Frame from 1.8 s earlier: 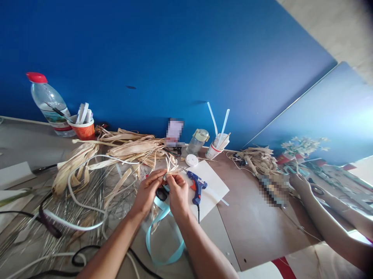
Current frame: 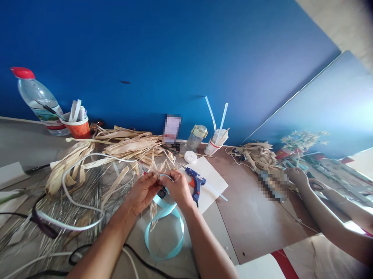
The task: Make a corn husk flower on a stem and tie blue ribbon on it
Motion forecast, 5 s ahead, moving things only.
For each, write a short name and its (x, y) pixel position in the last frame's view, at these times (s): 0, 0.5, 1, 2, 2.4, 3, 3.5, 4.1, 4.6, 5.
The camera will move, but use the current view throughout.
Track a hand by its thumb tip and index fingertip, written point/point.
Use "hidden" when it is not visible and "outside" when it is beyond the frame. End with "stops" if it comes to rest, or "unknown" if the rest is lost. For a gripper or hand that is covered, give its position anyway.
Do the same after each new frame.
corn husk flower on a stem: (158, 170) (155, 169) (154, 169) stops
light blue ribbon: (167, 210) (167, 208) (160, 205) (160, 206) (162, 206) (161, 205) (157, 200) stops
blue hot glue gun: (196, 181) (196, 181) (196, 181) (196, 181) (197, 181) (214, 181) (185, 186) (180, 184) stops
right hand: (162, 177)/(160, 180) (171, 170)/(169, 171) (161, 179)/(168, 165) (208, 185)/(209, 193) (194, 185)/(198, 191) (218, 183)/(203, 181) (181, 192)/(175, 193) (175, 190)/(171, 195) (176, 189)/(172, 196) (179, 189)/(174, 196)

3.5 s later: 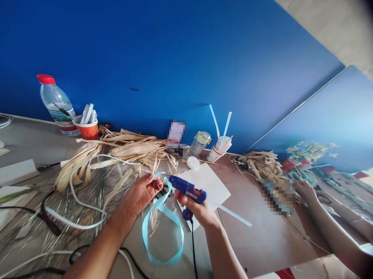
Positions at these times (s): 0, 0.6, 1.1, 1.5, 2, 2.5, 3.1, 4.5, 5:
blue hot glue gun: (188, 191) (182, 189) (183, 188) (183, 188) (182, 190) (183, 189) (183, 190) (179, 191) (201, 181)
right hand: (183, 197)/(177, 198) (177, 194)/(173, 200) (178, 194)/(174, 201) (181, 193)/(175, 201) (179, 196)/(176, 204) (182, 194)/(177, 205) (183, 194)/(177, 206) (179, 196)/(174, 209) (204, 180)/(193, 182)

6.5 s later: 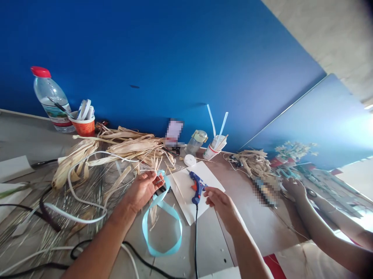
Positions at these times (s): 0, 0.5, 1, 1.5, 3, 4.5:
corn husk flower on a stem: (156, 167) (155, 166) (157, 167) (163, 169) (161, 169) (162, 175)
left hand: (157, 173)/(155, 175) (156, 173)/(155, 174) (158, 174)/(155, 175) (163, 176)/(161, 179) (163, 172)/(162, 173) (165, 181)/(168, 179)
right hand: (207, 191)/(203, 190) (159, 177)/(158, 179) (162, 175)/(161, 182) (166, 170)/(163, 177) (165, 177)/(165, 183) (162, 186)/(157, 189)

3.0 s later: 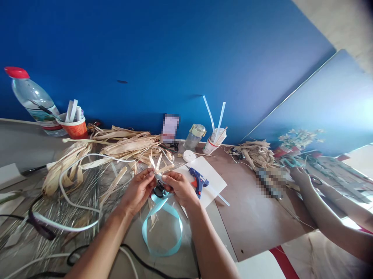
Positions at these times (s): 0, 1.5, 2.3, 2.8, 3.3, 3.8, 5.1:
corn husk flower on a stem: (156, 168) (158, 175) (159, 177) (157, 176) (157, 172) stops
left hand: (158, 172)/(157, 173) (161, 181)/(164, 178) (161, 183)/(164, 176) (160, 183)/(161, 182) (159, 177)/(158, 176) (158, 178)/(159, 177) (155, 175)/(158, 174)
right hand: (161, 176)/(162, 182) (157, 187)/(153, 190) (165, 178)/(166, 183) (167, 180)/(166, 182) (164, 185)/(160, 187) (161, 183)/(156, 185) (154, 182)/(158, 182)

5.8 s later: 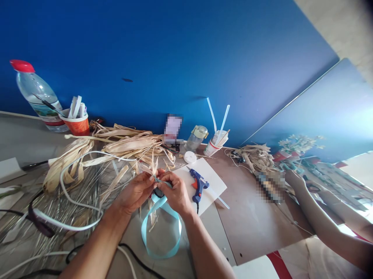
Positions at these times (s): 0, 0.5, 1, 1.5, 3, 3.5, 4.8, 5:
light blue ribbon: (160, 203) (160, 203) (163, 205) (163, 205) (164, 207) (161, 216) (166, 218) (166, 218)

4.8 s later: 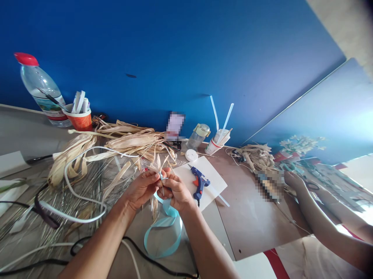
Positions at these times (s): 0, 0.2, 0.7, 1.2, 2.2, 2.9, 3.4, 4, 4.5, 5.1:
corn husk flower on a stem: (158, 168) (158, 168) (161, 167) (170, 161) (169, 162) (164, 169) (162, 170) (163, 172) (168, 168) (168, 170)
left hand: (162, 175)/(163, 175) (161, 175)/(163, 177) (163, 174)/(163, 177) (173, 178)/(169, 174) (168, 173)/(167, 174) (170, 177)/(167, 177) (164, 176)/(163, 175) (163, 179)/(162, 175) (166, 178)/(167, 175) (165, 175)/(164, 181)
right hand: (162, 181)/(162, 180) (163, 181)/(162, 180) (163, 179)/(163, 180) (174, 173)/(172, 173) (171, 173)/(167, 170) (166, 179)/(164, 181) (165, 181)/(160, 182) (163, 183)/(162, 182) (165, 176)/(167, 176) (166, 180)/(168, 176)

